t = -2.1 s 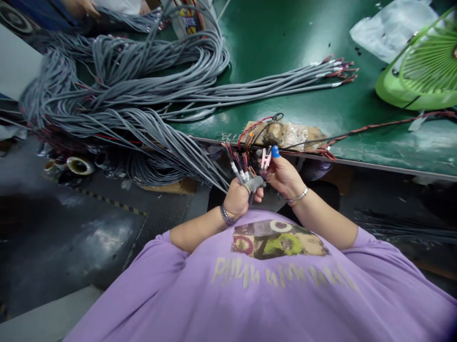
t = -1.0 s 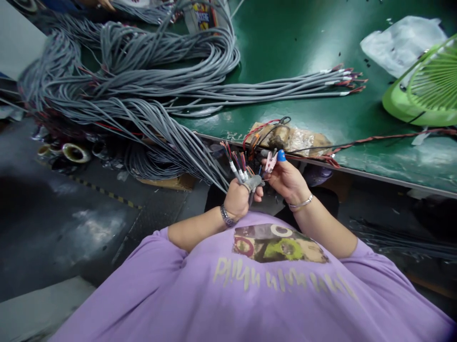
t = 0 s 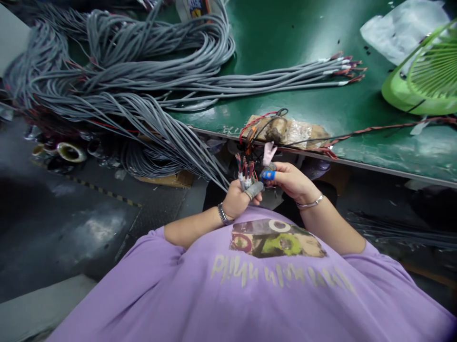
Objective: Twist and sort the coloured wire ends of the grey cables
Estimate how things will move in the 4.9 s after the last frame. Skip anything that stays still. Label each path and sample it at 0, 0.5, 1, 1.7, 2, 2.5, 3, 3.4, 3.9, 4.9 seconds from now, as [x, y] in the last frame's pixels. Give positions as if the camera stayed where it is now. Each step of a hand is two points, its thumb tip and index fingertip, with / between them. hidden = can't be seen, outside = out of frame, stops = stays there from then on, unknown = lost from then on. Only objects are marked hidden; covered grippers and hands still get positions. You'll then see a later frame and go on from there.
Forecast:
bunch of grey cables with coloured wire ends: [246, 181] [236, 175] [243, 172] [246, 172] [245, 173] [241, 179] [238, 179] [236, 179] [242, 177] [234, 173]
left hand: [266, 184]/[259, 194] [256, 174]/[254, 184] [263, 170]/[258, 179] [267, 172]/[258, 178] [266, 173]/[258, 180] [261, 179]/[255, 187] [259, 181]/[260, 180] [258, 182]/[261, 174] [266, 179]/[264, 174] [254, 174]/[253, 173]
right hand: [263, 176]/[265, 178] [280, 153]/[265, 169] [279, 138]/[264, 153] [278, 137]/[265, 150] [281, 139]/[265, 153] [266, 178]/[265, 178] [263, 172]/[267, 178] [273, 151]/[267, 163] [277, 138]/[265, 156] [278, 164]/[273, 173]

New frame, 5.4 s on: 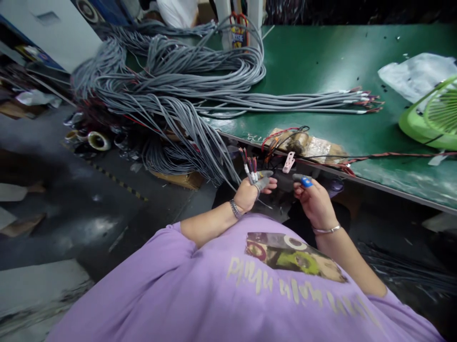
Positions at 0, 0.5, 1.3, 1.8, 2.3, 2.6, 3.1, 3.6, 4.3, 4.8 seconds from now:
bunch of grey cables with coloured wire ends: [252, 176] [270, 189] [243, 176] [289, 198] [279, 193] [260, 183] [256, 180] [247, 177] [254, 178] [261, 175]
left hand: [273, 178]/[272, 175] [285, 204]/[278, 201] [261, 172]/[266, 176] [283, 219]/[288, 216] [280, 201]/[284, 197] [279, 192]/[271, 195] [276, 187]/[265, 193] [266, 177]/[261, 186] [276, 185]/[265, 191] [283, 184]/[272, 190]
right hand: [300, 178]/[297, 181] [277, 185]/[277, 184] [287, 181]/[291, 182] [320, 178]/[327, 176] unknown

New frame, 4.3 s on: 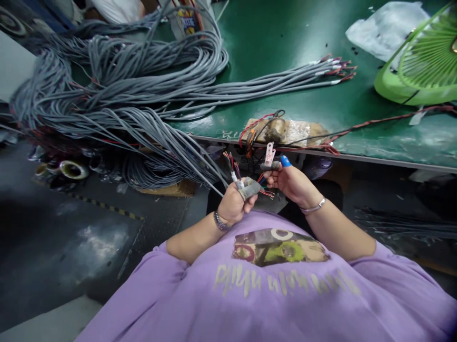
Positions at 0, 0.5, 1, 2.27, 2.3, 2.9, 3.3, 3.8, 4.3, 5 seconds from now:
bunch of grey cables with coloured wire ends: [238, 181] [244, 176] [255, 185] [241, 181] [241, 181] [237, 179] [245, 170] stops
left hand: [261, 184]/[252, 191] [268, 180]/[259, 188] [275, 193]/[261, 200] [262, 182]/[253, 189] [262, 182]/[253, 189] [260, 180]/[251, 188] [269, 173]/[259, 182] [270, 174]/[261, 181] [268, 177]/[260, 185] [268, 172]/[261, 181]
right hand: [280, 153]/[266, 169] [279, 156]/[273, 171] [265, 185]/[268, 185] [267, 178]/[267, 175] [267, 178]/[266, 175] [281, 156]/[278, 167] [276, 145]/[270, 160] [279, 137]/[263, 153] [285, 137]/[262, 156] [278, 138]/[263, 154]

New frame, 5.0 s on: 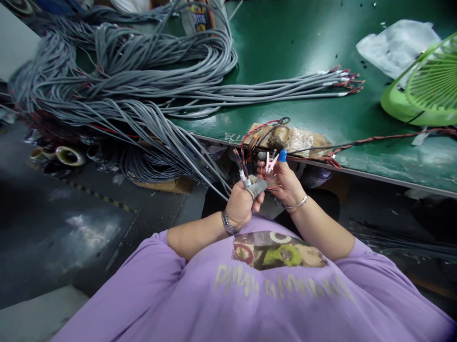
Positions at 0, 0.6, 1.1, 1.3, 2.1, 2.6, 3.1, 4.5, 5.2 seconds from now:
right hand: [280, 145]/[264, 160] [287, 146]/[264, 161] [280, 148]/[267, 161] [278, 148]/[266, 160] [284, 147]/[267, 162] [276, 150]/[266, 162] [265, 183]/[264, 182] [283, 147]/[269, 165] [288, 144]/[267, 161]

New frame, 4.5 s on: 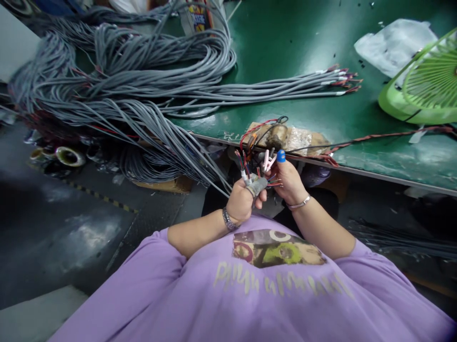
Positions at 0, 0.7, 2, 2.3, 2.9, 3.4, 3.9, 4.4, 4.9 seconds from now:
bunch of grey cables with coloured wire ends: [245, 177] [243, 180] [244, 177] [242, 182] [253, 189] [247, 187] [242, 186] stops
left hand: [267, 178]/[262, 186] [264, 181]/[259, 190] [262, 175]/[255, 183] [259, 182]/[253, 189] [271, 196]/[260, 203] [267, 190]/[261, 199] [262, 186]/[259, 196] [260, 182]/[258, 193] [260, 183]/[256, 195]
right hand: [281, 146]/[268, 164] [286, 142]/[266, 160] [280, 143]/[264, 158] [281, 157]/[264, 176] [258, 186]/[259, 188] [259, 186]/[263, 187] [257, 184]/[259, 184] [257, 181]/[262, 183] [255, 180]/[258, 181]

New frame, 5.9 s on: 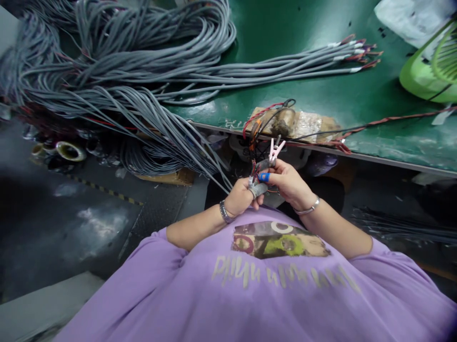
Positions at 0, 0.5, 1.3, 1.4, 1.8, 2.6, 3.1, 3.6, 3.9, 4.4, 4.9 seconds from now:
bunch of grey cables with coloured wire ends: [251, 180] [248, 178] [245, 167] [245, 164] [251, 162] [246, 169] [251, 167] [252, 168] [245, 170] [251, 168] [254, 170]
left hand: [272, 185]/[262, 194] [268, 182]/[260, 192] [268, 174]/[259, 181] [269, 171]/[262, 178] [272, 170]/[264, 178] [269, 172]/[263, 181] [273, 168]/[267, 179] [274, 170]/[267, 181] [267, 170]/[263, 180] [271, 166]/[266, 178] [274, 168]/[268, 180]
right hand: [258, 177]/[260, 168] [271, 166]/[269, 171] [287, 134]/[271, 154] [286, 130]/[268, 149] [287, 128]/[271, 148] [277, 140]/[268, 149] [286, 130]/[268, 149] [289, 129]/[271, 148] [284, 133]/[271, 146] [285, 136]/[271, 151] [285, 130]/[271, 147]

